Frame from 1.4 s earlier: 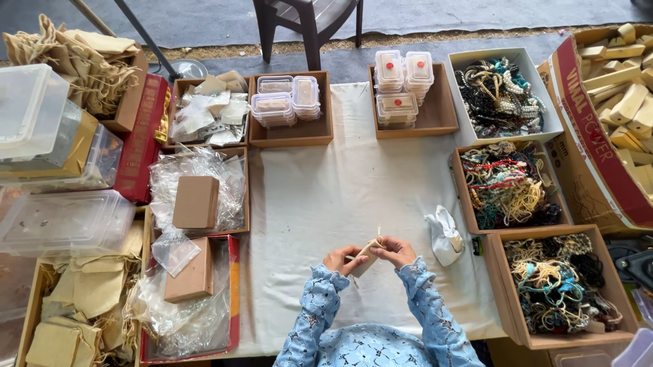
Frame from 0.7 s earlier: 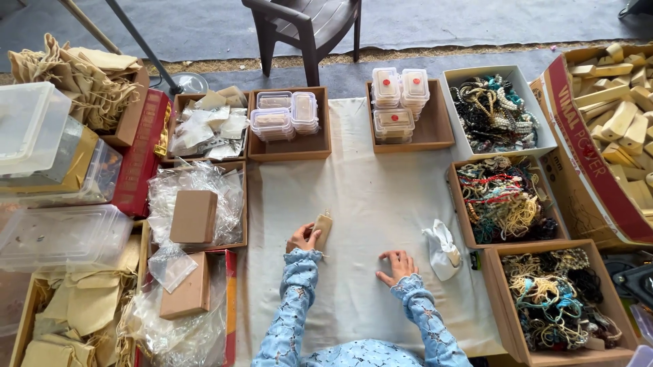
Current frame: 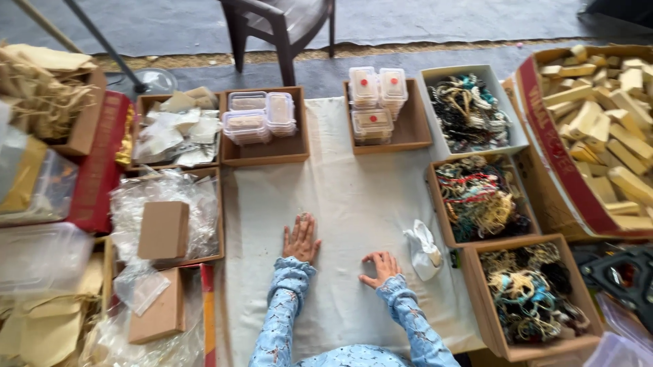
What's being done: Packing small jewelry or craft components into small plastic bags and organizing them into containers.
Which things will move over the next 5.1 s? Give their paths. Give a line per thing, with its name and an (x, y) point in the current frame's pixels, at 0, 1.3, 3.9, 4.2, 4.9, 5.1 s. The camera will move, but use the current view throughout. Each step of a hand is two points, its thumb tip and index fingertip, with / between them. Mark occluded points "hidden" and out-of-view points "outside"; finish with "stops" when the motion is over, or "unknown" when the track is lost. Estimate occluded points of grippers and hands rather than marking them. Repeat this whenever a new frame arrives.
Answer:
white wiping cloth: (423, 250) (355, 283) hidden (366, 235) (361, 287) (362, 289)
small clear plastic box with red sticker: hidden hidden outside outside (349, 262) (348, 264)
left hand: (320, 240)/(312, 217) (346, 301)/(334, 277) outside outside (332, 267)/(327, 255) (341, 276)/(329, 253)
right hand: (362, 279)/(366, 260) (370, 264)/(368, 253) unknown

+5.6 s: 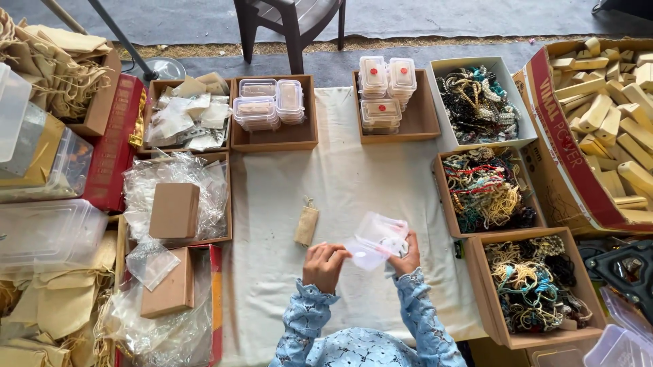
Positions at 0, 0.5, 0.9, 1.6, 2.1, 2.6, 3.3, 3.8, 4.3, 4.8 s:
white wiping cloth: (402, 248) (391, 268) (390, 262) (419, 247) (346, 250) (349, 246) (354, 245) (365, 241) (362, 240) (353, 244)
small clear plastic box with red sticker: (377, 240) (360, 246) (374, 227) (363, 232) (364, 231) stops
left hand: (345, 256)/(347, 254) (343, 248)/(342, 247) (329, 241)/(338, 231) (359, 259)/(345, 244) (357, 257)/(340, 231) stops
right hand: (378, 250)/(396, 226) (382, 255)/(383, 242) (393, 245)/(392, 242) (415, 246)/(435, 239) (357, 250)/(348, 235) (354, 252)/(349, 245) (363, 249)/(352, 240) (370, 241)/(364, 238) (367, 247)/(362, 234) (361, 252)/(353, 233)

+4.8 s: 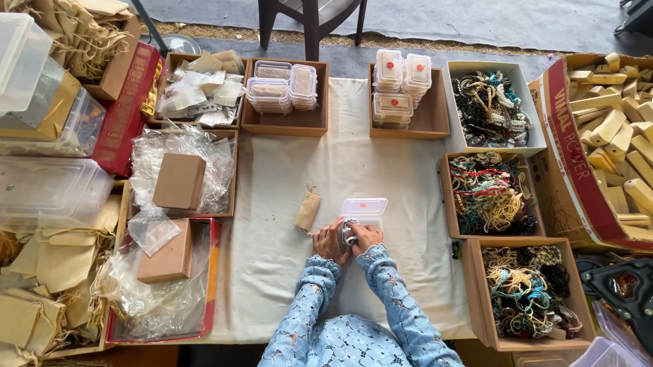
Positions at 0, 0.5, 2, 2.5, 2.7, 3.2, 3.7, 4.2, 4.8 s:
white wiping cloth: (349, 233) (361, 231) (356, 232) (349, 235) (368, 232) (347, 237) (365, 233) (349, 235) (348, 234)
right hand: (356, 243)/(350, 223) (361, 233)/(361, 228) (360, 239)/(358, 228) (355, 244)/(351, 233) (372, 241)/(369, 232) (357, 245)/(349, 229) (363, 240)/(365, 232) (354, 244)/(346, 228) (358, 241)/(351, 224)

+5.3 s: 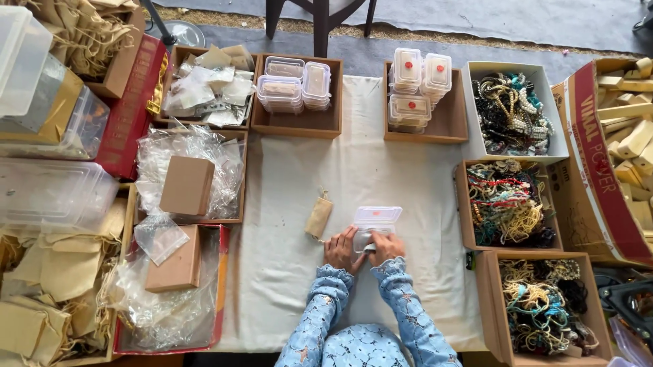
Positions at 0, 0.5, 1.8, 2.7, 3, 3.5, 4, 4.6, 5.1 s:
beige drawstring pouch: (319, 217) (319, 217) (319, 217) (319, 217) (319, 217) (326, 215) (321, 220) (370, 241) (377, 241)
white wiping cloth: (369, 245) (363, 245) (364, 246) (407, 235) (438, 247) stops
left hand: (365, 255)/(355, 226) (365, 254)/(355, 229) (366, 256)/(356, 228) (367, 256)/(354, 227) (370, 255)/(357, 227) (329, 215)/(325, 209) (322, 221)/(311, 214) (366, 238)/(366, 233) (372, 236)/(370, 225)
right hand: (370, 249)/(365, 231) (371, 251)/(366, 239) (366, 253)/(365, 237) (408, 239)/(410, 224) (388, 254)/(405, 236) (381, 259)/(391, 242) (380, 259)/(390, 243) (380, 257)/(391, 242) (378, 257)/(399, 241)

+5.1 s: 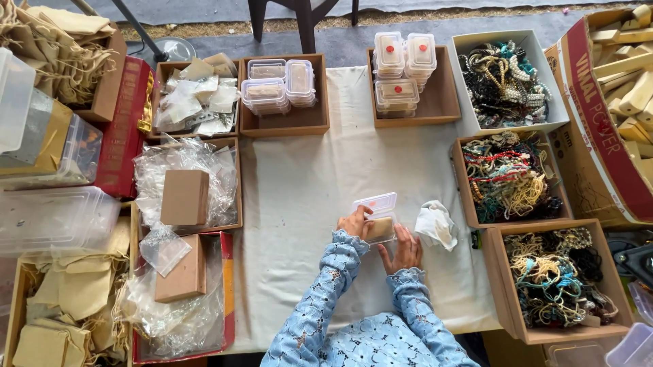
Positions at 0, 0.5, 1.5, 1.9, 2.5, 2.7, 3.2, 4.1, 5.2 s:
left hand: (372, 224)/(369, 213) (370, 224)/(370, 223) (361, 229)/(350, 226) (363, 232)/(358, 223) (360, 234)/(343, 217) (361, 235)/(350, 223) (360, 232)/(352, 227) (361, 235)/(351, 224) (372, 251)/(360, 221)
right hand: (379, 244)/(398, 225) (380, 245)/(394, 225) (383, 244)/(390, 226) (383, 244)/(388, 226) (385, 241)/(388, 225) (388, 234)/(389, 226) (401, 216)/(413, 191) (392, 236)/(388, 229) (395, 242)/(391, 232)

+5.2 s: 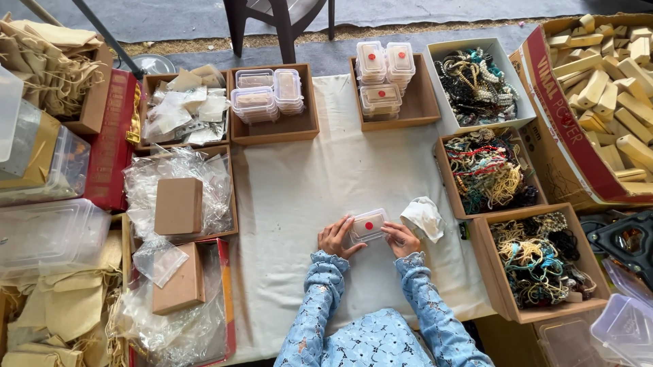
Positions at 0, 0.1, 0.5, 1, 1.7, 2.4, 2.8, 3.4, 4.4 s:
white wiping cloth: (423, 218) (423, 218) (423, 218) (423, 218) (371, 227) (364, 240) stops
right hand: (387, 236)/(382, 226) (386, 237)/(382, 226) (384, 238)/(382, 224) (388, 236)/(383, 224) (375, 231)/(373, 213) (374, 248)/(360, 233) (369, 249)/(357, 230) (373, 242)/(362, 225) (370, 245)/(359, 231)

